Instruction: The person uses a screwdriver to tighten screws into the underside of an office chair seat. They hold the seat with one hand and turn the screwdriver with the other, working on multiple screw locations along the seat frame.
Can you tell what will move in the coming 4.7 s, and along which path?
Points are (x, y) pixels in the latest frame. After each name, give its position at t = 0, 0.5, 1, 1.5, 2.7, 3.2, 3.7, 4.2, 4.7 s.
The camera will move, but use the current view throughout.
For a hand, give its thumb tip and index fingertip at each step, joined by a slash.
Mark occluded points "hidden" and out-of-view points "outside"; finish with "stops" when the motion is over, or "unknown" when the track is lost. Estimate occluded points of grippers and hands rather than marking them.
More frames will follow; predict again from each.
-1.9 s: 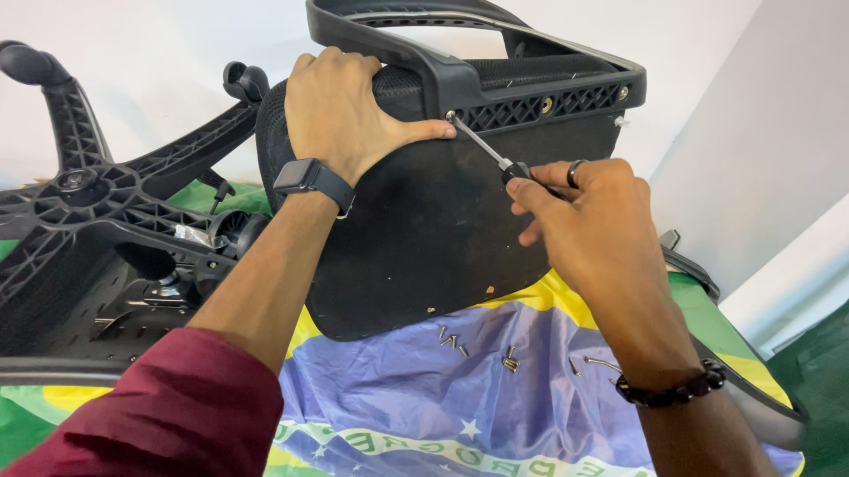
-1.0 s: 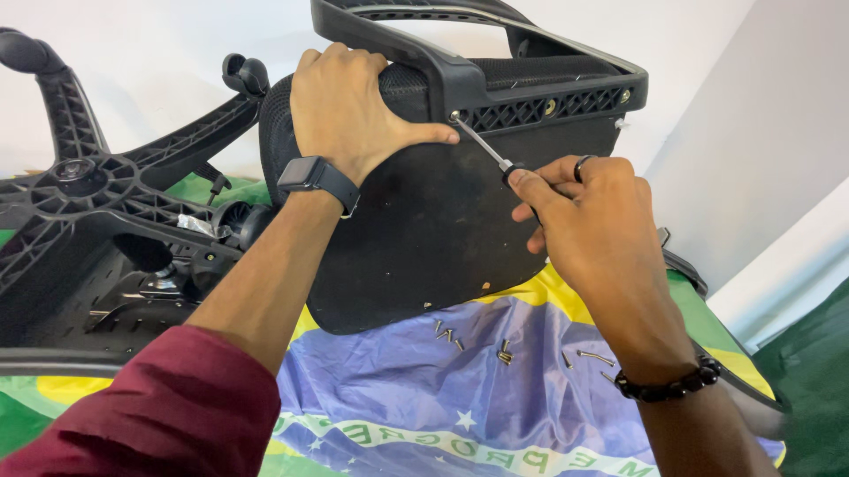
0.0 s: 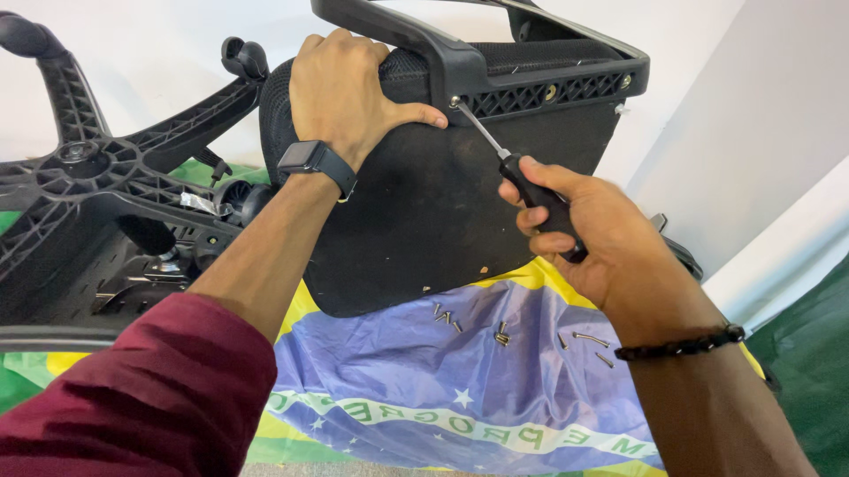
black-handled screwdriver: (519, 178) (524, 164) (520, 181) (511, 164) (513, 160) (514, 187) (516, 167) (524, 182) (511, 157)
right hand: (530, 162)/(519, 181) (530, 174)/(529, 179) (535, 162)/(505, 182) (514, 171)/(516, 182) (511, 173)/(515, 185) (525, 170)/(495, 191) (514, 180)/(516, 199) (537, 163)/(506, 183) (519, 163)/(513, 195)

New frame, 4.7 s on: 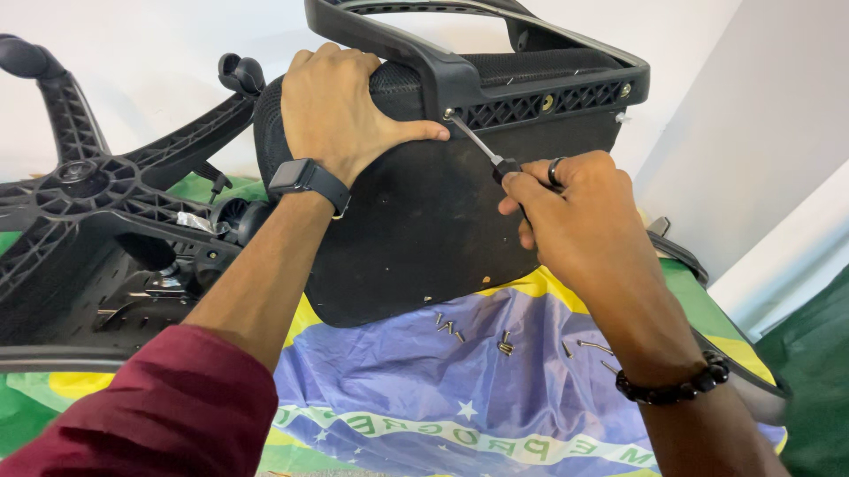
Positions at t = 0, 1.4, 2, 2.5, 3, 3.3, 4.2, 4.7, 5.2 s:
right hand: (515, 176)/(510, 209) (498, 169)/(505, 213) (498, 162)/(506, 208) (506, 161)/(524, 213) (511, 169)/(507, 184) (508, 171)/(514, 186) (508, 169)/(504, 209) (528, 162)/(489, 183) (510, 162)/(512, 210)

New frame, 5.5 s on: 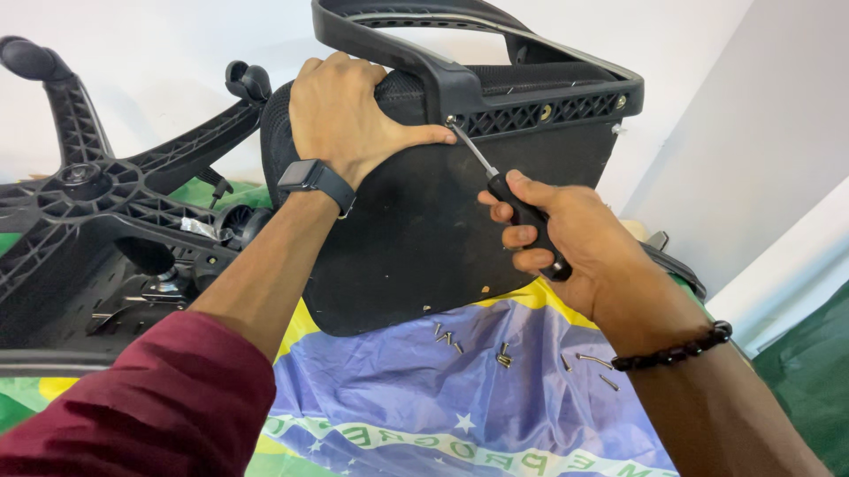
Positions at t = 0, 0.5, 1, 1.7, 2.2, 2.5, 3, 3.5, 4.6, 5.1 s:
black-handled screwdriver: (507, 195) (518, 196) (520, 202) (507, 203) (510, 195) (505, 195) (519, 198) (509, 188) (523, 203) (523, 200)
right hand: (518, 176)/(492, 201) (518, 184)/(511, 203) (529, 176)/(503, 203) (512, 183)/(489, 206) (512, 186)/(501, 212) (507, 180)/(494, 215) (520, 177)/(490, 206) (501, 184)/(497, 218) (521, 179)/(509, 206) (526, 175)/(496, 201)

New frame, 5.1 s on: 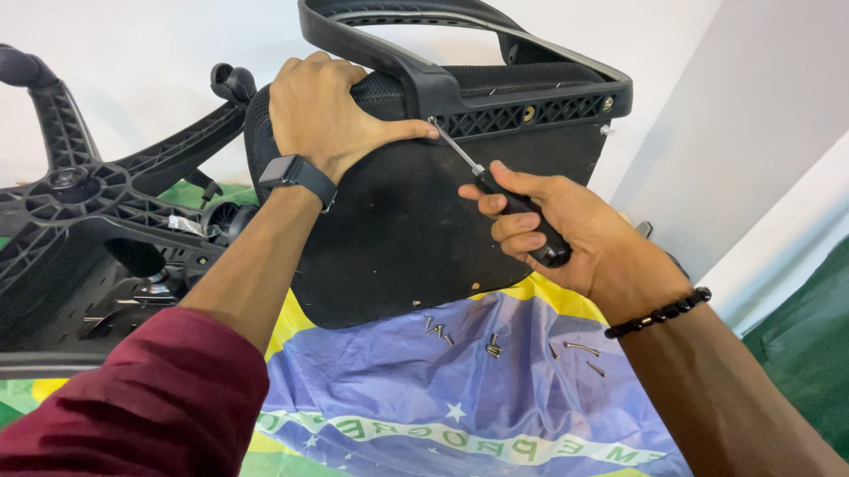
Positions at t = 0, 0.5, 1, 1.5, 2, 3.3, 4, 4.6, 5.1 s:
black-handled screwdriver: (497, 189) (488, 184) (490, 181) (483, 186) (479, 178) (488, 187) (474, 179) (475, 184) (492, 192)
right hand: (499, 166)/(472, 192) (479, 184)/(479, 211) (504, 158)/(463, 175) (490, 167)/(478, 198) (468, 186)/(472, 211) (490, 166)/(468, 185) (469, 180)/(470, 207) (487, 166)/(445, 182) (491, 171)/(474, 191)

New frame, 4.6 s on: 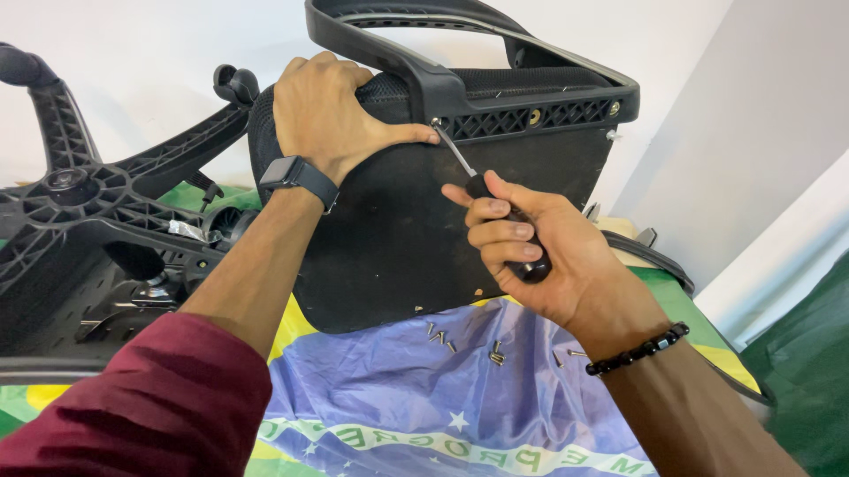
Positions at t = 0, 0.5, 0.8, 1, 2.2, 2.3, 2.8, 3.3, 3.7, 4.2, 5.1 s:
black-handled screwdriver: (483, 192) (500, 200) (491, 187) (497, 198) (501, 197) (497, 198) (495, 202) (491, 203) (495, 207) (496, 202) (491, 191)
right hand: (496, 173)/(452, 190) (500, 179)/(481, 199) (490, 179)/(494, 226) (498, 172)/(487, 210) (502, 177)/(489, 205) (505, 176)/(483, 202) (496, 185)/(499, 207) (491, 185)/(480, 219) (504, 184)/(480, 215) (499, 196)/(477, 225) (490, 193)/(492, 227)

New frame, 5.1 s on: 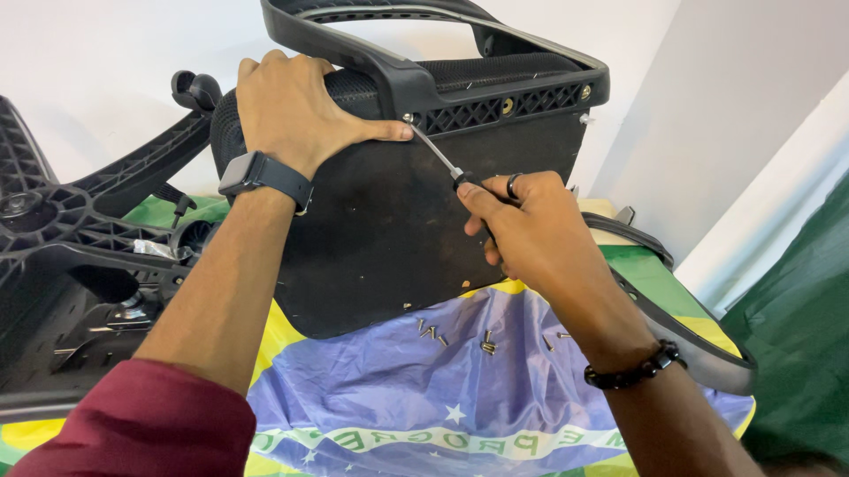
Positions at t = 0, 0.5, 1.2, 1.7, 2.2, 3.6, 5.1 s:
right hand: (466, 187)/(471, 221) (461, 178)/(472, 224) (463, 174)/(476, 221) (482, 166)/(445, 190) (458, 173)/(458, 204) (493, 173)/(453, 192) (478, 172)/(434, 195)

